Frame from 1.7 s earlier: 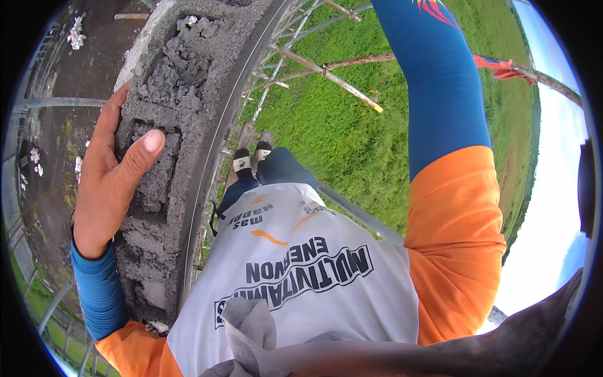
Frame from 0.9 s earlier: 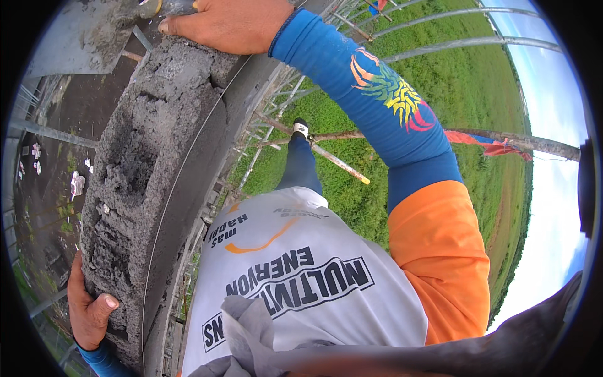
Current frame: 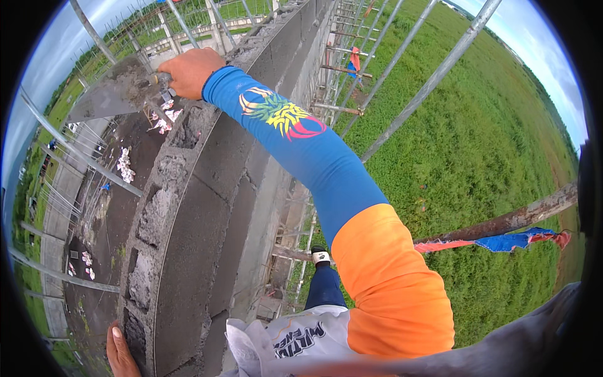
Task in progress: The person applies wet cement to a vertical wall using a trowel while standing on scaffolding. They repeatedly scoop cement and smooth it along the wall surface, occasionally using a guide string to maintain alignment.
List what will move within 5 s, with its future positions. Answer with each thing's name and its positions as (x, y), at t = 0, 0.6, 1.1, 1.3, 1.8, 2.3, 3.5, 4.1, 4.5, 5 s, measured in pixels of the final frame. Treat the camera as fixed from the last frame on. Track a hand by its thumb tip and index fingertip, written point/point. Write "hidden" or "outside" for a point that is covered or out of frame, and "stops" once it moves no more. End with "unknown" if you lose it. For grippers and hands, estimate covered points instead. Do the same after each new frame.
pointed metal masonry trowel: (120, 91) (159, 101) (154, 96) (149, 71) hidden hidden (434, 49) (399, 90) (407, 124) (399, 142)
left hand: (117, 327)/(117, 321) (106, 314)/(113, 328) (117, 161)/(118, 177) (179, 116)/(168, 125) (180, 126)/(163, 124) (171, 134)/(153, 131) (282, 6)/(258, 14) (280, 19)/(259, 19) (270, 21)/(252, 21) (282, 2)/(276, 8)
right hand: (167, 89)/(159, 81) (194, 94)/(194, 90) (194, 94)/(193, 92) (200, 72)/(200, 67) (440, 50)/(443, 50) (450, 57)/(454, 57) (456, 64)/(454, 58) (413, 95)/(411, 96) (421, 131)/(423, 135) (411, 150)/(416, 153)

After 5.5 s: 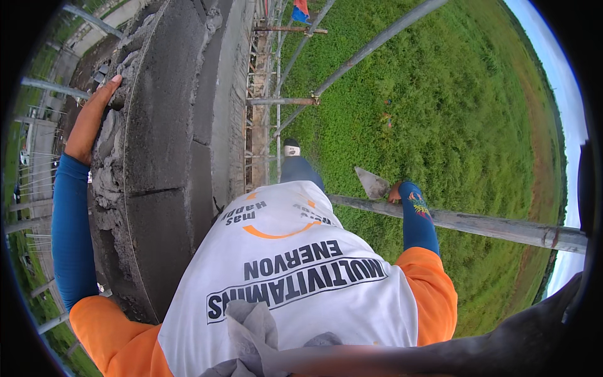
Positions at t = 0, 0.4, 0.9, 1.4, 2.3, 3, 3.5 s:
pointed metal masonry trowel: (375, 186) (377, 160) (332, 11) (364, 29) (369, 32) stops
left hand: (108, 84)/(118, 78) (106, 92)/(111, 97) (99, 138)/(99, 147) (87, 93)/(83, 101) outside outside outside
right hand: (388, 203)/(394, 203) (393, 175)/(395, 174) (356, 21)/(356, 21) (383, 34)/(384, 37) (389, 38)/(389, 38) stops

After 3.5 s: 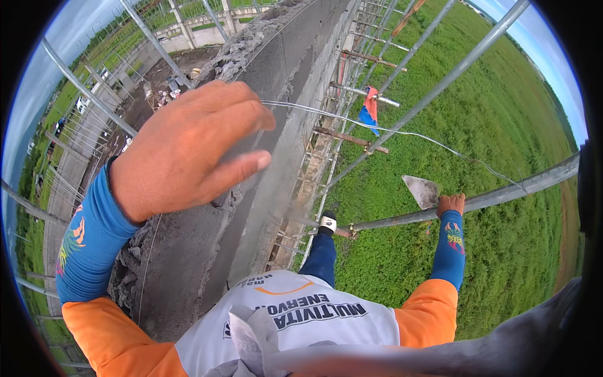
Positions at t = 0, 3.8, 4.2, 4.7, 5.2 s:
pointed metal masonry trowel: (424, 193) (419, 205) (415, 203) (414, 132) (455, 45)
left hand: (245, 157)/(249, 125) outside outside (303, 1)/outside (309, 4)/outside
right hand: (443, 206)/(444, 205) (439, 223)/(441, 218) (435, 221)/(438, 219) (424, 154)/(427, 151) (470, 60)/(471, 55)

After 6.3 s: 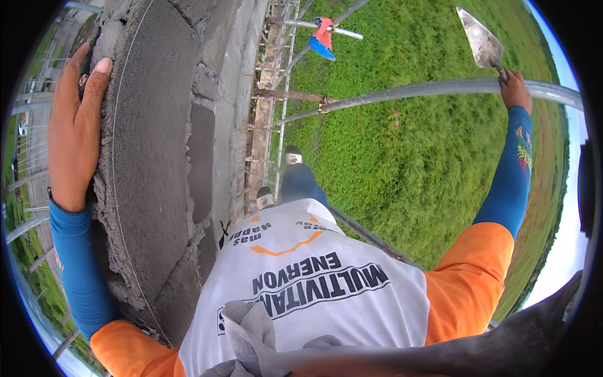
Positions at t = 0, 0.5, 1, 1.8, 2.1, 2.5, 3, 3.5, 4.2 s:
pointed metal masonry trowel: (483, 44) (482, 47) (489, 44) outside outside hidden outside hidden outside
left hand: (103, 71)/(84, 46) (102, 73)/(83, 59) unknown
right hand: (502, 76)/(505, 69) (502, 82)/(504, 74) (501, 81)/(507, 77) outside outside unknown

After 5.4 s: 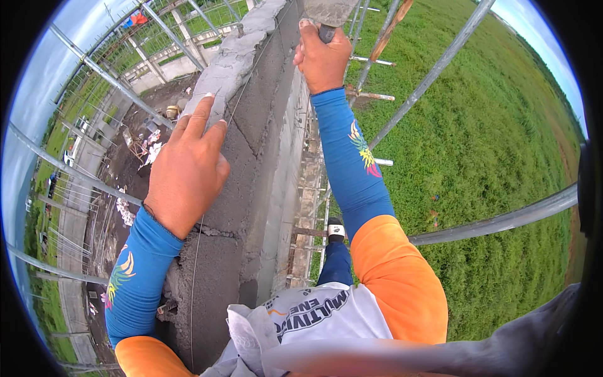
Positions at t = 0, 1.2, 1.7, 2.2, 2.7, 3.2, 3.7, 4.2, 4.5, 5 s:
pointed metal masonry trowel: (328, 12) (322, 2) (352, 88) (336, 93) (299, 49) (350, 33) (312, 142) (346, 107) (321, 99) (338, 142)
left hand: (215, 162)/(219, 125) (243, 194)/(247, 170) (230, 127)/(205, 96) (218, 130)/(182, 106) (226, 147)/(179, 111) (223, 151)/(178, 112) (221, 147)/(175, 114) (208, 141)/(173, 109) (215, 143)/(175, 110) (218, 135)/(184, 104)
right hand: (303, 25)/(303, 25) (303, 18)/(306, 22) (319, 115)/(321, 125) (324, 122)/(324, 124) (302, 64)/(305, 69) (329, 35)/(330, 40) (317, 170)/(319, 172) (346, 134)/(348, 133) (309, 126)/(312, 125) (336, 169)/(337, 168)

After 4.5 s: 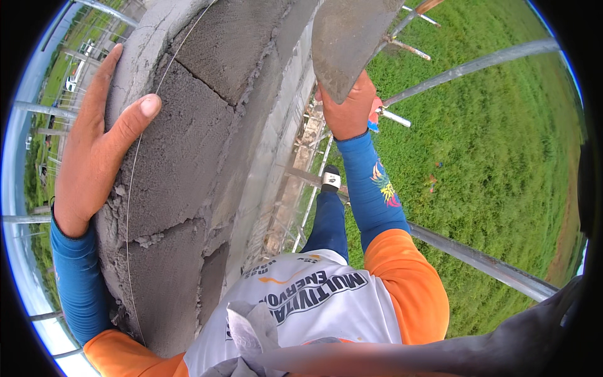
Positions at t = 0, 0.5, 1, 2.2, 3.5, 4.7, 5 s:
pointed metal masonry trowel: (349, 40) (357, 93) (364, 78) (348, 7) hidden (330, 122) (350, 111)
left hand: (155, 107)/(115, 56) (154, 97)/(129, 43) (140, 73)/(114, 32) (138, 98)/(94, 80) (65, 210)/(80, 230) (136, 95)/(100, 112) (139, 92)/(105, 104)
right hand: (323, 72)/(327, 71) (347, 124)/(349, 123) (350, 110)/(353, 110) (336, 10)/(338, 6) (332, 91)/(334, 93) (350, 136)/(352, 138) (365, 131)/(367, 127)

